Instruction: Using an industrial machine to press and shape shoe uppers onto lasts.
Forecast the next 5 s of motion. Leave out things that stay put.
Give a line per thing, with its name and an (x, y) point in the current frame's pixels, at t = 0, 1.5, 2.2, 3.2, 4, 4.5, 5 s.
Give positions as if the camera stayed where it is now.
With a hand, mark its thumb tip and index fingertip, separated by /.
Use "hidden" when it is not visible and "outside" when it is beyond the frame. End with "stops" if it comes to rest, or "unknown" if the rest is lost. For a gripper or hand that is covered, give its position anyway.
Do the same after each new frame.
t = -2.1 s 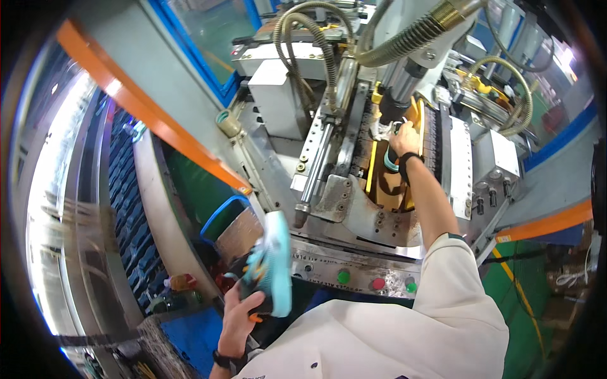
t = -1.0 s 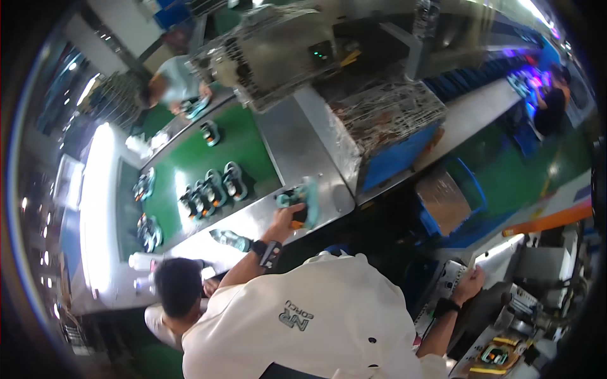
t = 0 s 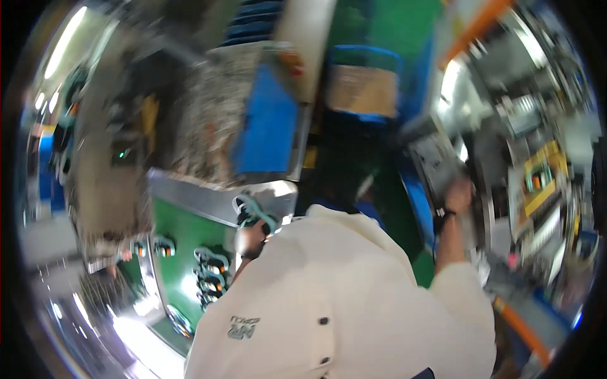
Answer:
black and turquoise sneaker: (254, 214) (193, 243) (199, 244) stops
black and turquoise sneaker: (539, 180) (539, 180) (539, 180) (539, 180) (523, 215) (429, 182) (348, 238)
black and turquoise sneaker: hidden (66, 57) hidden (510, 278) (530, 215) (522, 188) (526, 192)
left hand: (266, 231)/(265, 222) (209, 236)/(206, 248) (209, 227)/(185, 168) (520, 221)/(512, 210) (505, 207)/(500, 203) (390, 201)/(388, 188) (335, 237)/(338, 235)
right hand: (459, 180)/(459, 178) (57, 65)/(66, 61) unknown

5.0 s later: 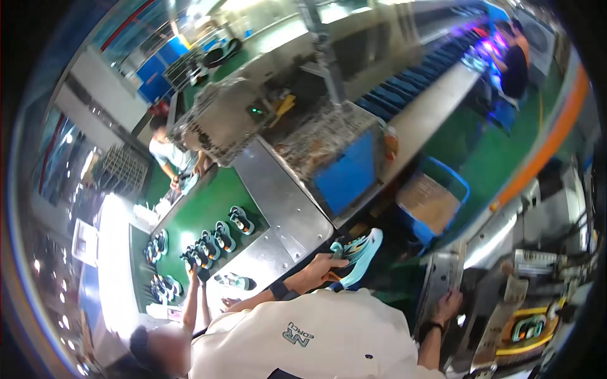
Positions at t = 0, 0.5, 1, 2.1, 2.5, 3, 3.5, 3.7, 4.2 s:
black and turquoise sneaker: (355, 258) (266, 211) (229, 187) hidden hidden hidden hidden hidden hidden
black and turquoise sneaker: (528, 328) (528, 328) (528, 328) (528, 328) (528, 328) (528, 328) (505, 350) (496, 359) (432, 270)
black and turquoise sneaker: hidden (212, 59) (216, 61) (239, 135) (431, 265) outside outside outside (511, 344)
left hand: (345, 263)/(348, 266) (267, 216)/(269, 218) (234, 194)/(232, 194) (260, 152)/(304, 158) (417, 254)/(437, 267) outside/(487, 365) (499, 351)/(508, 341) (493, 350)/(493, 349) (417, 276)/(423, 268)
right hand: (448, 294)/(451, 290) (398, 105)/(395, 97) (204, 63)/(205, 49) (249, 116)/(221, 103) (428, 309)/(466, 287) outside unknown

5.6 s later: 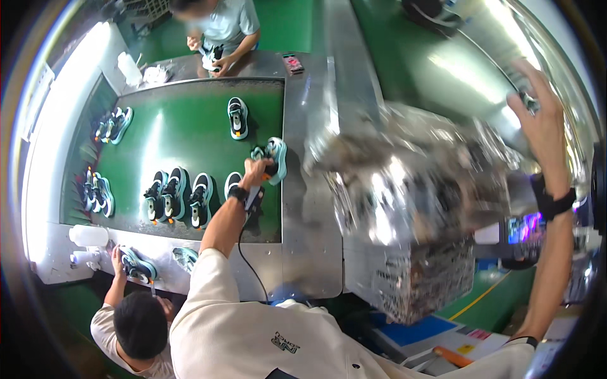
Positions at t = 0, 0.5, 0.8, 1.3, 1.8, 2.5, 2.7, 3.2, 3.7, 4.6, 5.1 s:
black and turquoise sneaker: (270, 159) (254, 119) stops
black and turquoise sneaker: hidden hidden hidden hidden outside outside outside outside outside (251, 218) (247, 192)
black and turquoise sneaker: (432, 13) (413, 13) (450, 27) (502, 339) outside outside outside outside outside hidden hidden
black and turquoise sneaker: hidden hidden hidden hidden hidden hidden hidden hidden hidden (525, 110) (515, 93)
left hand: (264, 178)/(267, 163) (269, 162)/(257, 148) (294, 249)/(298, 244) (450, 337)/(447, 342) outside outside outside outside outside (251, 216)/(243, 214) (254, 215)/(238, 203)
right hand: (520, 92)/(520, 61) (413, 3)/(420, 0) (472, 45)/(479, 27) (542, 346)/(551, 332) outside outside outside outside outside (529, 283)/(536, 275) (528, 104)/(531, 107)

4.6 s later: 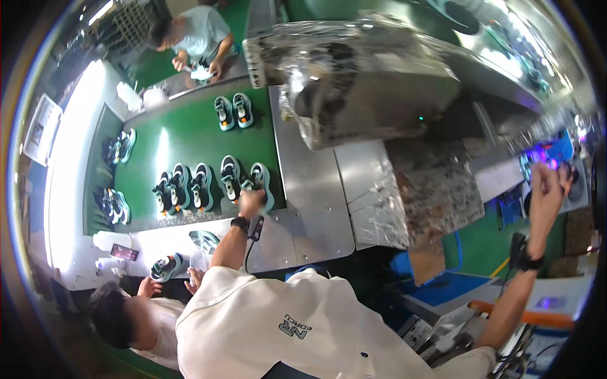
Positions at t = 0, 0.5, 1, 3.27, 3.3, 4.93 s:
black and turquoise sneaker: (258, 187) (251, 165) (260, 180) hidden hidden hidden
black and turquoise sneaker: hidden hidden hidden outside outside (403, 357)
black and turquoise sneaker: (453, 14) (451, 11) (449, 12) outside outside outside
left hand: (261, 191)/(254, 193) (264, 190)/(247, 183) (259, 180)/(245, 169) outside/(427, 371) (430, 375)/(432, 364) (395, 351)/(396, 345)
right hand: (538, 173)/(542, 164) (472, 18)/(479, 22) (480, 41)/(493, 9) outside outside unknown

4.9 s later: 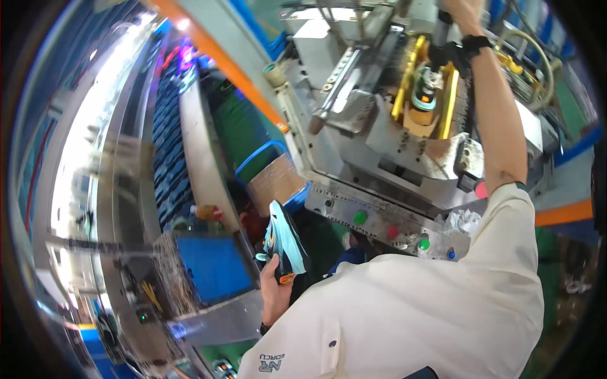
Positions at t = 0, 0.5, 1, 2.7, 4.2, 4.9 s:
black and turquoise sneaker: (283, 243) (266, 309) (246, 327) (220, 342) stops
black and turquoise sneaker: (426, 90) (426, 90) (426, 90) (426, 90) (422, 111) (271, 233)
black and turquoise sneaker: hidden hidden (94, 245) (168, 266) (478, 90) (438, 92)
left hand: (279, 255)/(284, 246) (282, 313)/(274, 307) (257, 329)/(255, 330) (152, 290)/(174, 266) (410, 128)/(413, 120) (278, 249)/(281, 243)

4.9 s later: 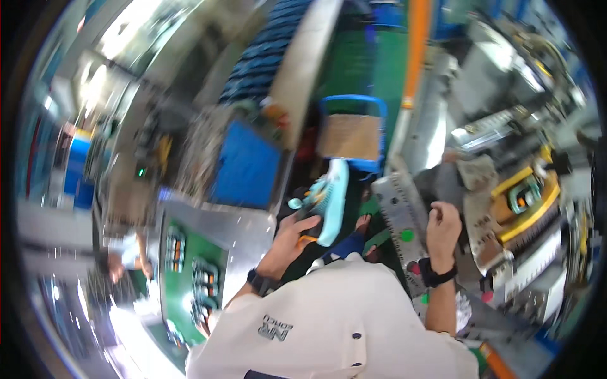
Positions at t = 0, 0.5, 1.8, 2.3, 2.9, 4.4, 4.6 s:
black and turquoise sneaker: (324, 202) (247, 248) (205, 254) (187, 252) hidden hidden hidden
black and turquoise sneaker: (524, 196) (524, 196) (524, 196) (524, 196) (524, 196) (427, 198) (352, 179)
black and turquoise sneaker: hidden hidden (103, 169) (98, 171) (374, 228) (519, 227) (518, 219)
left hand: (315, 218)/(319, 210) (261, 250)/(266, 249) (225, 255)/(219, 261) (204, 233)/(205, 229) (352, 223)/(382, 219) (397, 205)/(403, 190) (330, 200)/(335, 184)
right hand: (440, 209)/(441, 203) (419, 195)/(420, 189) (97, 175)/(95, 164) (106, 169)/(90, 158) (378, 288)/(414, 246) (523, 215)/(531, 220) (522, 209)/(538, 214)

